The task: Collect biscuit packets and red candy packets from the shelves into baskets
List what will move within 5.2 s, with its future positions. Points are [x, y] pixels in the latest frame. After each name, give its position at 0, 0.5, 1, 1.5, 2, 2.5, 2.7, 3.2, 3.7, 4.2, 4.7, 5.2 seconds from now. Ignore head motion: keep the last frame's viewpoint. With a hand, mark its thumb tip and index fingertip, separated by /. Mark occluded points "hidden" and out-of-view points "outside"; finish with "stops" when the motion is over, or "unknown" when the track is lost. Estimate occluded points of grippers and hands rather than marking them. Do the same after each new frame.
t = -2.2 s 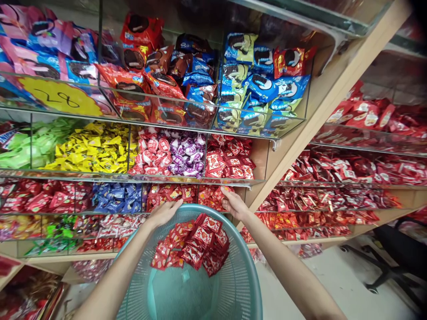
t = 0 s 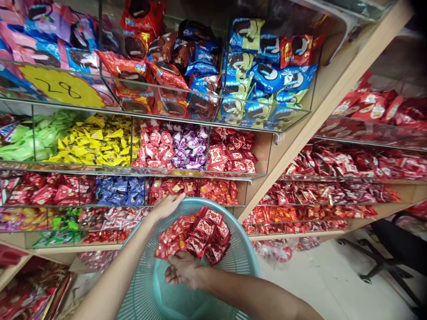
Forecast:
small red candy packet: hidden hidden hidden hidden hidden [231, 202] [227, 198] [221, 191] [200, 208] [191, 212] [187, 217] [183, 221]
right hand: [169, 257]/[168, 263] [164, 256]/[169, 267] [164, 253]/[170, 269] [222, 189]/[221, 196] [233, 191]/[234, 193] [233, 192]/[232, 195] [233, 192]/[232, 197] [228, 194]/[226, 195] [207, 212]/[208, 209] [201, 219]/[196, 214] [185, 214]/[189, 210] [183, 213]/[184, 212]

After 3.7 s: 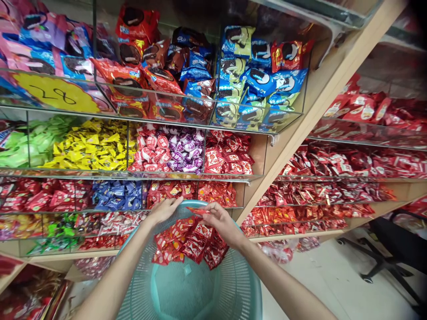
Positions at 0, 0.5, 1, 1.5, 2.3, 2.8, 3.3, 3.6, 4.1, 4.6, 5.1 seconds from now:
small red candy packet: [197, 212] [189, 216] [184, 221] [181, 224] hidden hidden hidden hidden hidden hidden hidden
right hand: [205, 215]/[206, 212] [199, 222]/[194, 217] [182, 218]/[187, 214] [181, 216]/[182, 216] [169, 221]/[170, 222] [171, 224]/[170, 222] [174, 235]/[167, 228] [175, 234]/[166, 218] [181, 219]/[178, 216] [177, 228]/[177, 227] [163, 265]/[164, 261]

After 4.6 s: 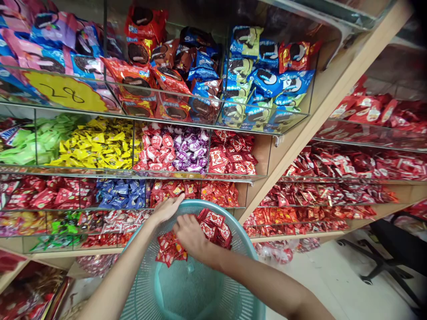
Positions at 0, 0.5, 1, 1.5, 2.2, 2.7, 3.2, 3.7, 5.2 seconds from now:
small red candy packet: hidden hidden hidden hidden [229, 195] [209, 210] [179, 237] [167, 238] hidden
right hand: [180, 227]/[180, 226] [167, 263]/[167, 259] [180, 236]/[176, 230] [221, 191]/[226, 191] [229, 189]/[227, 188] [214, 210]/[214, 206] [182, 239]/[179, 238] [175, 239]/[167, 236] [169, 232]/[168, 230]

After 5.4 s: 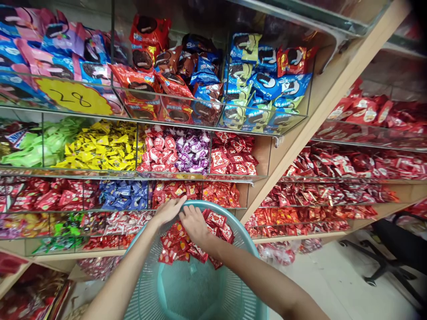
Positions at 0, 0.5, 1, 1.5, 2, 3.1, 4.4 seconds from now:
small red candy packet: hidden hidden hidden hidden [214, 189] [168, 241] [166, 247]
left hand: [187, 197]/[186, 204] [186, 197]/[186, 205] [187, 197]/[186, 205] [186, 197]/[185, 201] [186, 197]/[185, 201] [184, 195]/[180, 210] [186, 195]/[183, 207]

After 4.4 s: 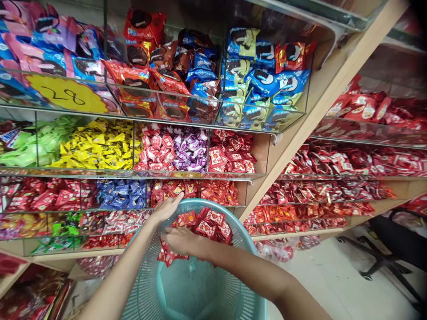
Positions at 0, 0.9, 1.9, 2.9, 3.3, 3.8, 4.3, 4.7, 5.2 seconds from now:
small red candy packet: [165, 246] [167, 265] hidden hidden hidden hidden hidden hidden hidden
small red candy packet: hidden hidden hidden hidden hidden hidden [233, 198] [212, 202] [183, 226]
right hand: [169, 245]/[165, 243] [180, 281]/[180, 278] [176, 245]/[174, 241] [176, 260]/[177, 252] [230, 188]/[229, 187] [236, 189]/[232, 188] [237, 195]/[237, 199] [220, 204]/[224, 209] [187, 225]/[188, 230]

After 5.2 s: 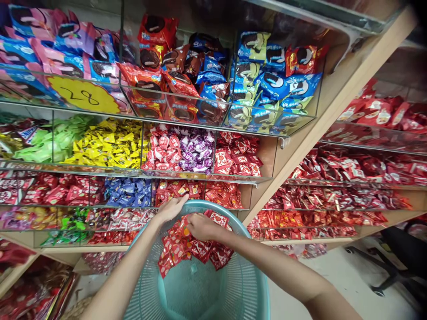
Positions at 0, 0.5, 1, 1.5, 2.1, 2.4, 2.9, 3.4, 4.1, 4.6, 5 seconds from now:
small red candy packet: hidden hidden hidden hidden hidden [229, 195] [224, 206] [205, 217] [173, 239] stops
right hand: [191, 225]/[191, 230] [188, 225]/[185, 225] [174, 247]/[172, 243] [193, 215]/[191, 212] [229, 189]/[233, 184] [230, 189]/[234, 184] [226, 199]/[217, 203] [211, 213]/[201, 216] [172, 231]/[181, 230] [182, 218]/[188, 220] [181, 221]/[182, 219]

